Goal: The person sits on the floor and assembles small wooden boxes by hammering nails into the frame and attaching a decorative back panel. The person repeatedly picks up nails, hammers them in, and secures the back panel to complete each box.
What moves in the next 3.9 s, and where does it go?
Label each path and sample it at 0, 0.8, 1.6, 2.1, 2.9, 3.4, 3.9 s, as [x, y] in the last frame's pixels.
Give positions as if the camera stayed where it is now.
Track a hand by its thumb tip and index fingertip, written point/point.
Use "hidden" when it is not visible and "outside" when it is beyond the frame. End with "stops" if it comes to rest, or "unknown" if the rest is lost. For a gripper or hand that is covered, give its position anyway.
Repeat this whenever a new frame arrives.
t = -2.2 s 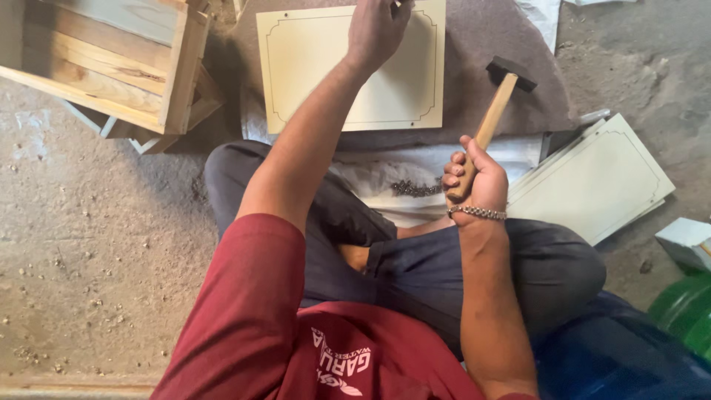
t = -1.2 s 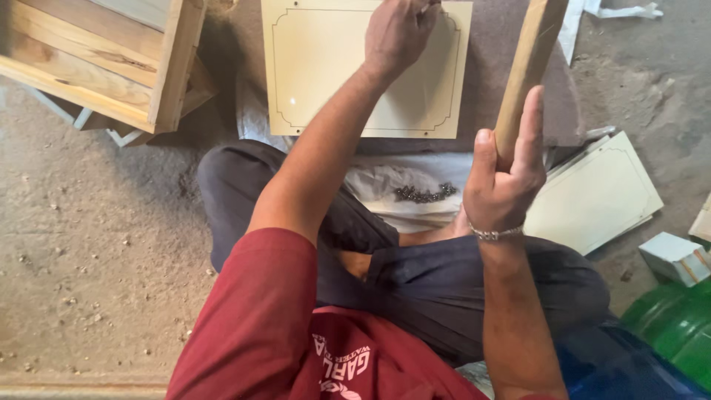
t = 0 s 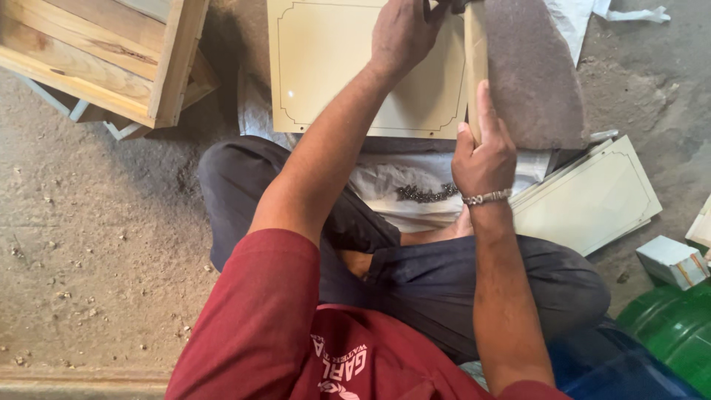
wooden-handled hammer: [477, 67] [490, 50] [480, 61] [513, 116] [500, 125] [507, 124] [505, 114]
left hand: [447, 1]/outside [437, 9]/[434, 6] [440, 1]/[437, 1] [453, 81]/[443, 75] [414, 179]/[416, 174] unknown
right hand: [469, 129]/[494, 84] [467, 121]/[501, 77] [465, 132]/[487, 78] [493, 140]/[521, 110] [484, 137]/[507, 114] [498, 136]/[499, 127] [468, 155]/[521, 123]

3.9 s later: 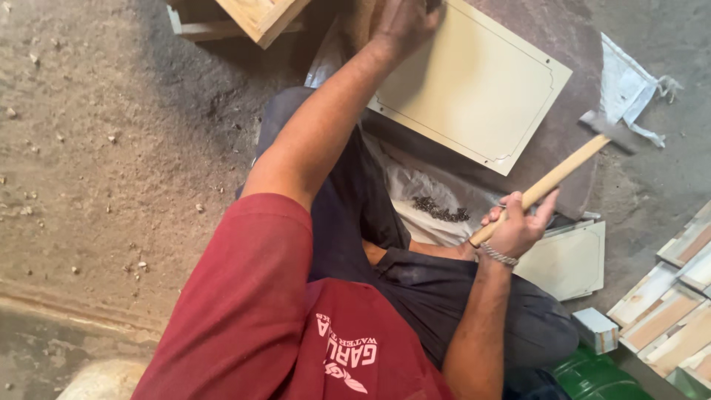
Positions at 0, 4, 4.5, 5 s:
wooden-handled hammer: [555, 177] [699, 162] [491, 214] [463, 235]
left hand: [437, 3]/[431, 10] [503, 46]/[493, 21] unknown
right hand: [517, 196]/[558, 187] [586, 171]/[663, 175] [456, 246]/[496, 223] [449, 247]/[474, 220]

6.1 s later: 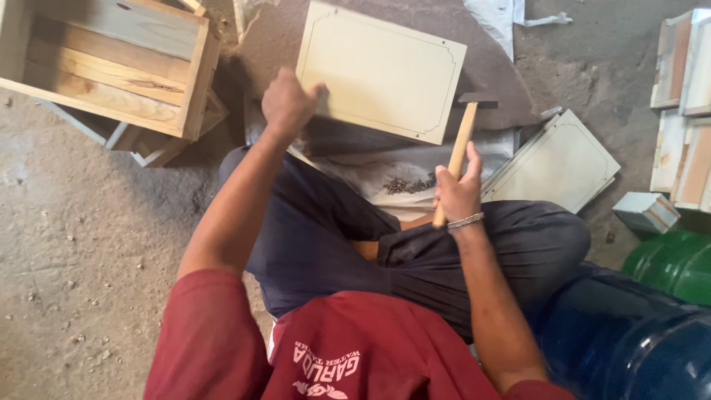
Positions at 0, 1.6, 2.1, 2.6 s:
wooden box with cream decorative panel: [380, 73] [367, 92] stops
left hand: [323, 85]/[294, 79] [398, 203]/[393, 197] [412, 123]/[408, 123] unknown
right hand: [439, 170]/[470, 144] [455, 152]/[465, 142] [450, 146]/[466, 136] [446, 149]/[460, 142]

